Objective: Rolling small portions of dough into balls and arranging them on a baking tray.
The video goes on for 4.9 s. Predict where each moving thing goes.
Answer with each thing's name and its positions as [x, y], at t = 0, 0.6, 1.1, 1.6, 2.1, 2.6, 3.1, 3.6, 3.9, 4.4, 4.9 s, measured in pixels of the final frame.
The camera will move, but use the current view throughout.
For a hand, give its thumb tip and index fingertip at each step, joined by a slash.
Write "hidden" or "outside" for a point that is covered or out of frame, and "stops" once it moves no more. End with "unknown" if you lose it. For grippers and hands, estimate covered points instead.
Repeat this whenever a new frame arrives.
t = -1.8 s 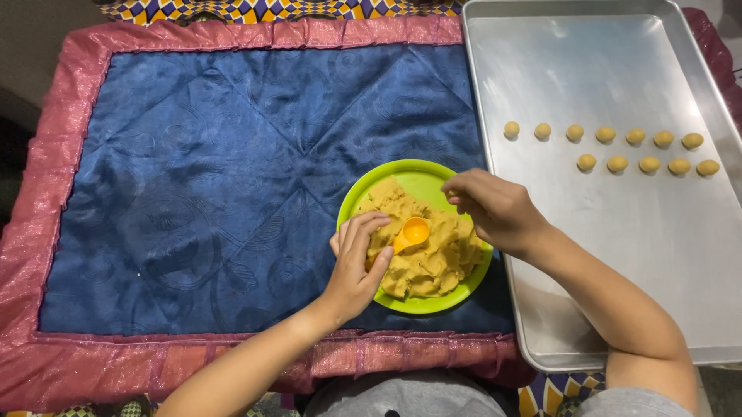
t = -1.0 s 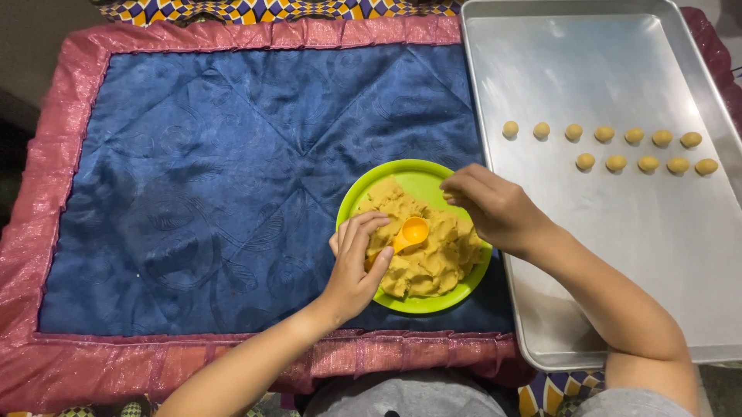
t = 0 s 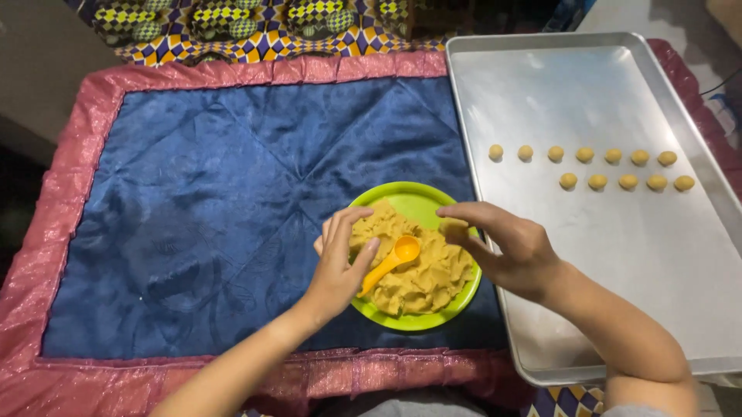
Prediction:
small yellow dough ball: [453, 229] [409, 192] hidden hidden hidden hidden hidden hidden hidden hidden hidden
left hand: [376, 243]/[373, 216] [458, 164]/[441, 127] [432, 225]/[465, 151] [454, 199]/[480, 199] [459, 201]/[480, 176] [443, 199]/[468, 159] [449, 223]/[495, 196] [412, 202]/[459, 157] [461, 292]/[505, 209] [502, 274]/[523, 213] [465, 200]/[494, 188]
right hand: [452, 235]/[440, 212] [428, 200]/[435, 212] [448, 284]/[433, 201] [451, 261]/[437, 176] [447, 278]/[415, 194] [436, 299]/[396, 216] [443, 335]/[406, 234] [428, 341]/[391, 242] [449, 309]/[411, 226] [447, 305]/[409, 222] [444, 287]/[407, 207]

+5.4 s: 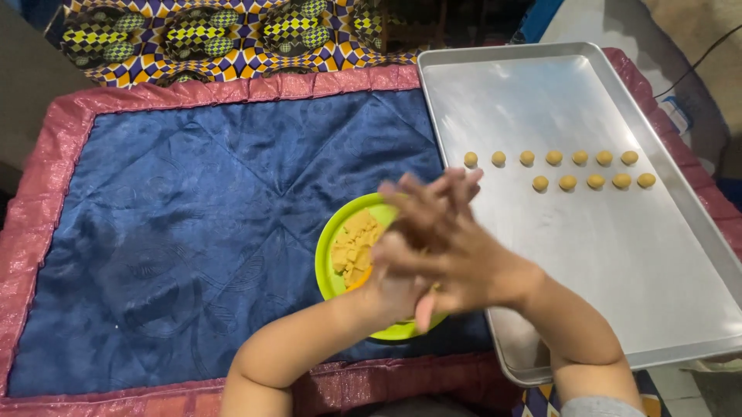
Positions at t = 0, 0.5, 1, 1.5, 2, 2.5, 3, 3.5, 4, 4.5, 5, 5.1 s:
left hand: [436, 214]/[481, 180] [411, 195]/[464, 178] [397, 181]/[461, 164] [412, 189]/[463, 171] [402, 192]/[458, 174] [408, 191]/[469, 174] [423, 197]/[480, 184] [455, 236]/[464, 200] [429, 195]/[479, 181] [451, 208]/[505, 208] [455, 211]/[512, 215] [446, 203]/[502, 204]
right hand: [423, 335]/[362, 252] [414, 369]/[360, 296] [410, 374]/[351, 307] [406, 366]/[354, 284] [412, 364]/[359, 292] [413, 371]/[353, 303] [413, 393]/[343, 329] [416, 346]/[360, 259] [425, 400]/[357, 281] [400, 404]/[345, 350] [409, 405]/[348, 353] [409, 401]/[348, 346]

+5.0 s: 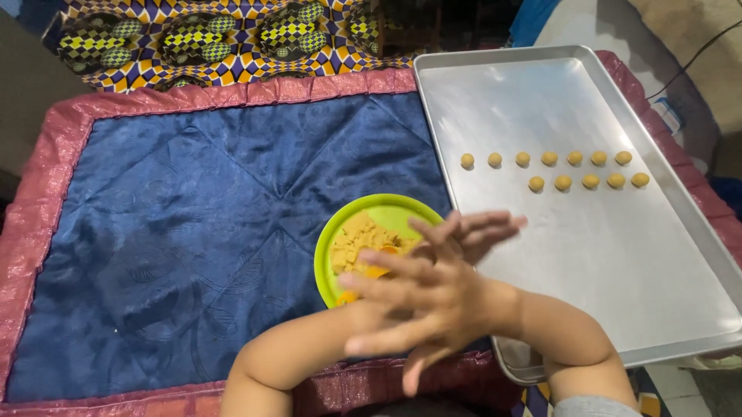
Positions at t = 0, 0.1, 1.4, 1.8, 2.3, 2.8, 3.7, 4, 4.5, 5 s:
small yellow dough ball: hidden hidden hidden hidden hidden hidden hidden hidden [406, 222] [457, 220]
left hand: [452, 211]/[507, 214] [443, 204]/[498, 204] [429, 232]/[476, 193] [454, 236]/[466, 189] [427, 241]/[473, 194] [463, 280]/[482, 202] [451, 200]/[483, 178] [439, 191]/[473, 186] [394, 169]/[439, 160] [457, 229]/[470, 190]
right hand: [408, 404]/[347, 353] [409, 400]/[347, 345] [419, 356]/[358, 285] [423, 302]/[387, 217] [416, 336]/[362, 260] [418, 292]/[377, 216] [418, 283]/[382, 203] [419, 286]/[392, 205] [407, 238]/[400, 204] [441, 222]/[456, 195]

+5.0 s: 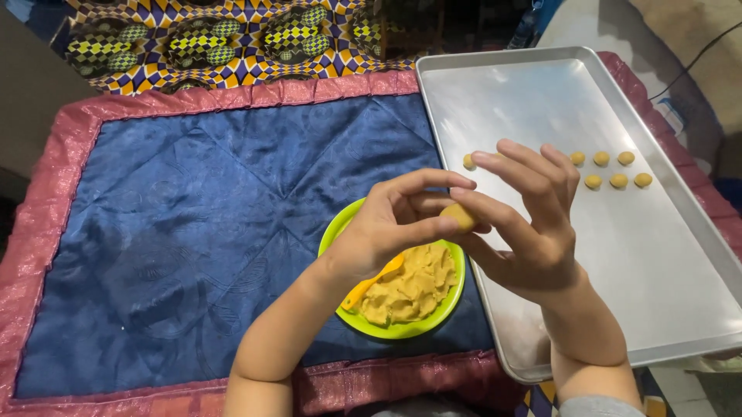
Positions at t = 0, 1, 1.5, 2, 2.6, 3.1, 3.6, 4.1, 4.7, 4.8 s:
left hand: [458, 226]/[471, 188] [469, 249]/[472, 204] [461, 231]/[468, 193] [458, 228]/[476, 193] [457, 227]/[471, 191] [460, 235]/[471, 192] [458, 228]/[471, 186] [455, 227]/[475, 183] [456, 228]/[470, 188] [457, 229]/[469, 189]
right hand: [442, 219]/[457, 193] [456, 225]/[454, 214] [442, 230]/[471, 191] [434, 226]/[460, 190] [425, 232]/[467, 178] [443, 222]/[452, 201] [422, 236]/[456, 191] [425, 235]/[461, 187] [436, 225]/[465, 192] [433, 227]/[465, 198]

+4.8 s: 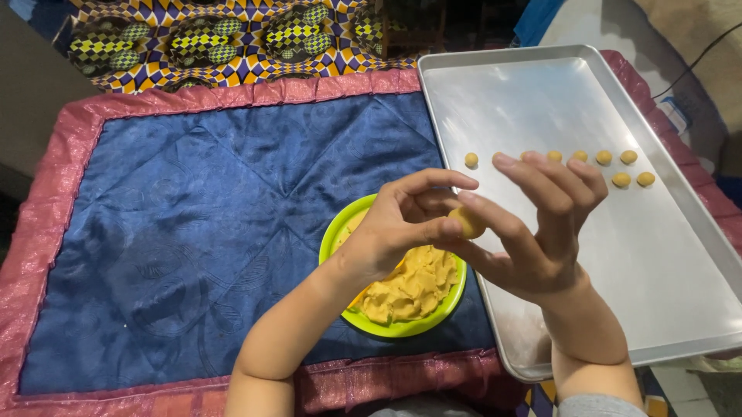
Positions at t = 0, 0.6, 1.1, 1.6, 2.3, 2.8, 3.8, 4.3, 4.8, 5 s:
small yellow dough ball: [466, 222] [460, 219] [458, 215] [464, 217] [469, 223] [468, 222] [463, 216] [460, 212] [452, 218] [460, 216]
left hand: [461, 228]/[473, 187] [460, 224]/[469, 177] [457, 227]/[468, 176] [462, 222]/[478, 185] [460, 220]/[486, 189] [458, 215]/[486, 191] [463, 229]/[470, 182] [459, 228]/[472, 183] [473, 239]/[477, 181] [460, 231]/[481, 181]
right hand: [437, 225]/[469, 197] [446, 218]/[461, 192] [439, 221]/[474, 176] [429, 228]/[468, 176] [446, 220]/[456, 200] [450, 212]/[456, 200] [455, 209]/[455, 200] [439, 220]/[472, 173] [456, 191]/[448, 208] [462, 204]/[454, 203]

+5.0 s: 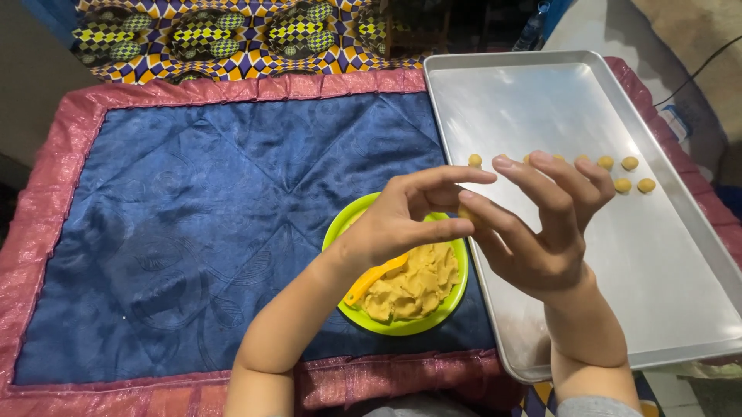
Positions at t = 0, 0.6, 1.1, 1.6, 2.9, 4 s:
small yellow dough ball: [470, 214] [461, 217] [469, 216] [464, 213] [569, 123] [513, 185]
left hand: [469, 229]/[490, 180] [479, 240]/[484, 180] [474, 235]/[478, 169] [467, 238]/[477, 162] [460, 201]/[475, 156] [470, 205]/[484, 187]
right hand: [472, 203]/[464, 201] [459, 220]/[456, 207] [461, 217]/[464, 196] [460, 258]/[463, 177] [562, 134]/[569, 114] [509, 191]/[513, 182]

